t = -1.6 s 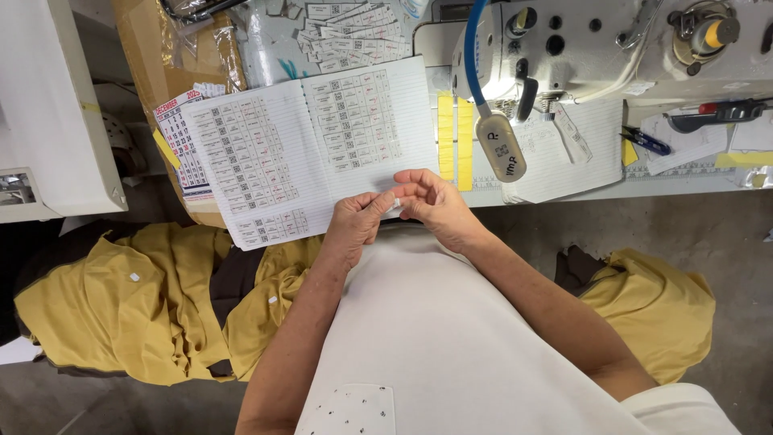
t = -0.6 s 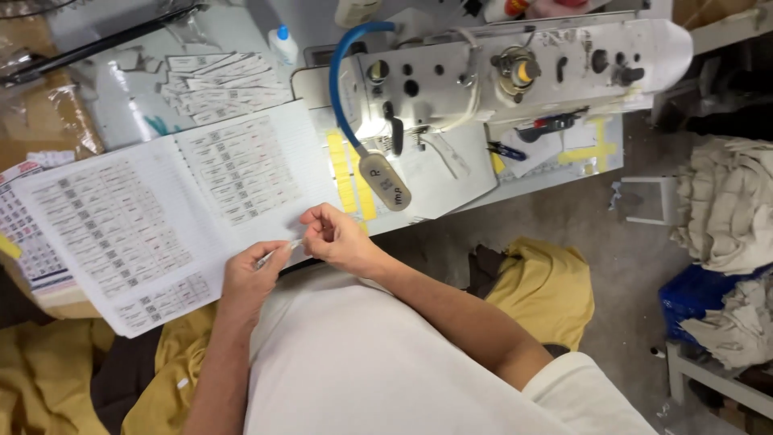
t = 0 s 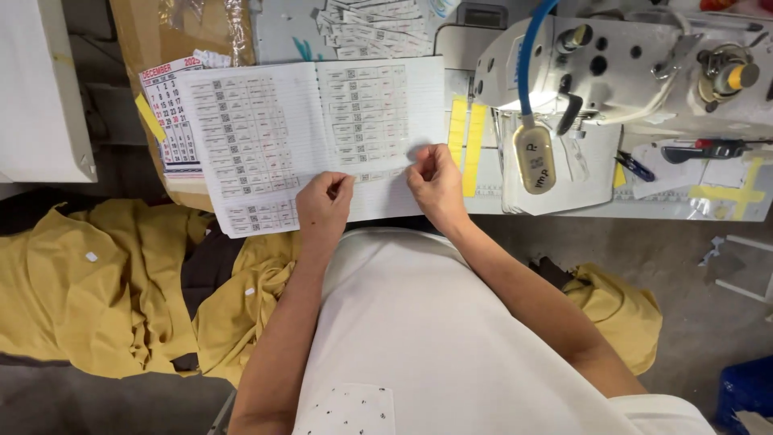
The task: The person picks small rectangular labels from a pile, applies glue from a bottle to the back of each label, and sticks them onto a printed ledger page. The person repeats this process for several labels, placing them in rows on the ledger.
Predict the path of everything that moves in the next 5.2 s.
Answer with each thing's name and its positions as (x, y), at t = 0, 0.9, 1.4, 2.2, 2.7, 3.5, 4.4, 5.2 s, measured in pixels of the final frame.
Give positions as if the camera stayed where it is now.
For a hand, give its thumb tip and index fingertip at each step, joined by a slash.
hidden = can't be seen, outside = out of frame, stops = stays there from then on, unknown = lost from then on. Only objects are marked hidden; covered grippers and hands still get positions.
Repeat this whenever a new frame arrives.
left hand: (348, 177)/(350, 182) (350, 168)/(343, 174) (349, 168)/(343, 173) (340, 170)/(333, 166) (338, 171)/(335, 168) (406, 141)/(380, 86) (326, 47)/(324, 49) (335, 235)/(336, 242)
right hand: (412, 172)/(418, 160) (409, 166)/(419, 151) (410, 164)/(420, 151) (409, 162)/(422, 154) (412, 164)/(415, 161) (451, 159)/(449, 147) (447, 142)/(441, 151) (463, 162)/(448, 160)

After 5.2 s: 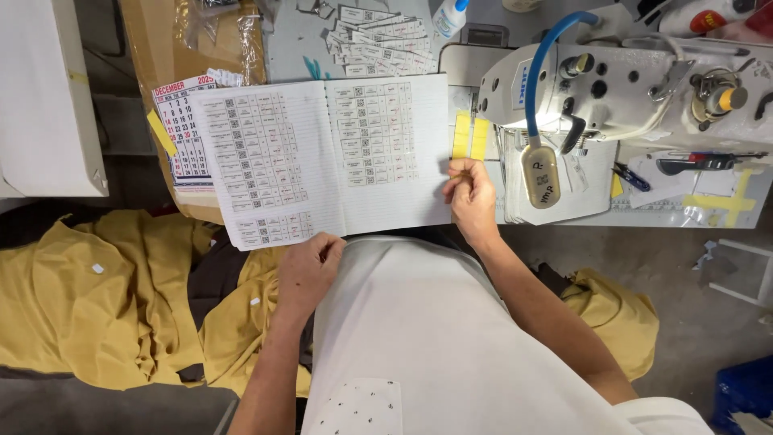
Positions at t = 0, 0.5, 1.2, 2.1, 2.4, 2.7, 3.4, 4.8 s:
small glue bottle with blue cap: (449, 18) (449, 18) (456, 10) (389, 209) (368, 202) (360, 224) (357, 209) (427, 230)
left hand: (342, 244)/(342, 250) (327, 208)/(324, 217) (332, 271)/(337, 263) (355, 231)/(355, 234) (351, 233)/(351, 233) (348, 234)/(351, 235) (350, 232)/(353, 234) (393, 227)/(395, 227)
right hand: (465, 173)/(450, 170) (450, 188)/(461, 208) (441, 6)/outside (393, 213)/(384, 183) (374, 207)/(368, 186) (368, 227)/(359, 212) (364, 210)/(356, 199) (434, 235)/(427, 223)

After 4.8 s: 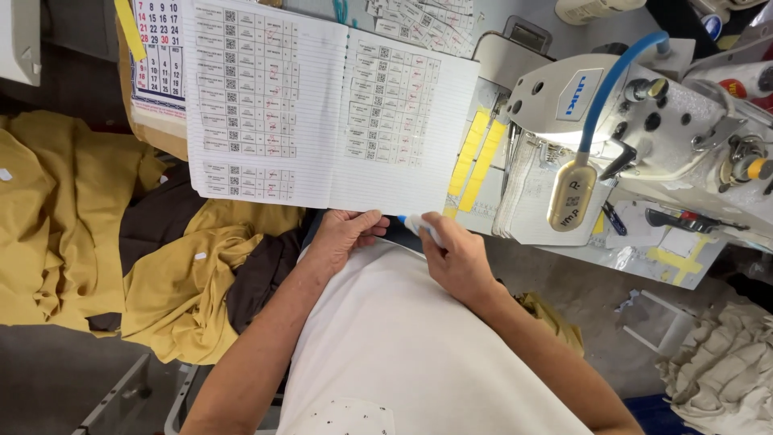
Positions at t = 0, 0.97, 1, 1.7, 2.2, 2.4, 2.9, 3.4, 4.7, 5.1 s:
small glue bottle with blue cap: (422, 227) (441, 223) (442, 220) outside outside outside stops
small bunch of white paper labels: hidden hidden hidden hidden hidden hidden hidden hidden (443, 191) (444, 232)
left hand: (381, 214)/(382, 214) (396, 229)/(397, 231) (403, 231)/(402, 230) (532, 3)/outside (511, 13)/outside outside (419, 9)/(415, 2) outside (398, 189)/(396, 196) (403, 188)/(402, 190)
right hand: (425, 234)/(422, 219) (440, 229)/(446, 218) (442, 225)/(447, 217) (467, 177)/(462, 185) (480, 157)/(466, 184) (488, 161)/(468, 183) (476, 185)/(484, 171) (462, 171)/(456, 201) (431, 173)/(424, 164) (458, 169)/(428, 172)

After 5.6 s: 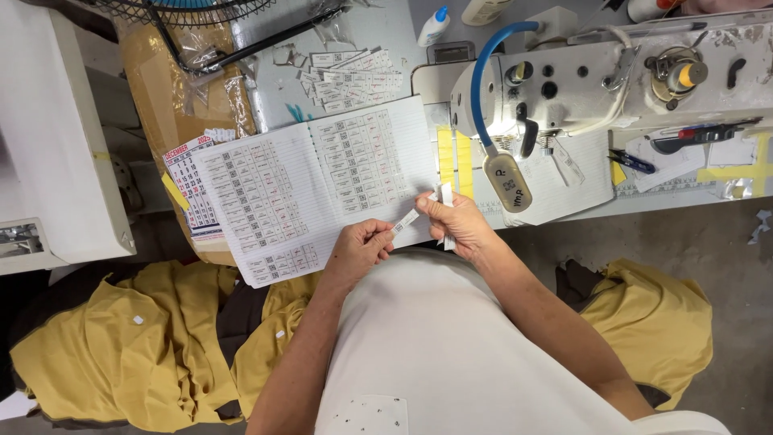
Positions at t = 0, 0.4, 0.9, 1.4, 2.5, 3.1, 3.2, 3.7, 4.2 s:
white printed paper label: (407, 219) (394, 223) (391, 225) (389, 223) (390, 222) (380, 225) (378, 220) (376, 214) (376, 213)
small bunch of white paper labels: (447, 208) (438, 204) (433, 203) (436, 203) (434, 203) (420, 209) (418, 206) (414, 199) (414, 198)
left hand: (392, 230)/(395, 231) (376, 230)/(377, 229) (367, 232)/(367, 233) (365, 227)/(367, 228) (364, 226)/(366, 229) (352, 233)/(352, 241) (350, 230)/(349, 238) (348, 221)/(346, 230) (347, 220)/(346, 228)
right hand: (418, 199)/(418, 198) (409, 206)/(417, 206) (409, 209)/(417, 210) (412, 209)/(421, 212) (411, 210)/(419, 212) (408, 215)/(409, 214) (405, 212)/(409, 209) stops

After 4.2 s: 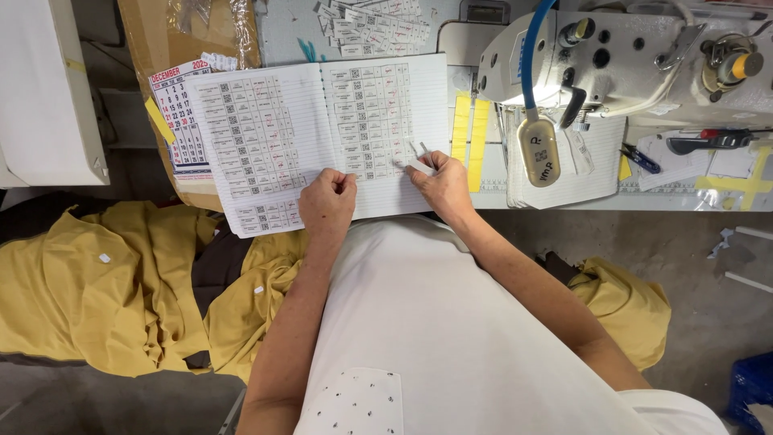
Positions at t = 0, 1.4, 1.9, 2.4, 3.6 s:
small bunch of white paper labels: (422, 164) (441, 167) (403, 190) (388, 174) (437, 183)
left hand: (350, 178)/(347, 186) (314, 167)/(320, 167) (391, 179)/(389, 169) (382, 176)/(380, 173) (386, 212)/(386, 207)
right hand: (408, 172)/(415, 170) (417, 170)/(430, 176) (384, 203)/(393, 207) (401, 177)/(399, 178) (412, 192)/(420, 197)

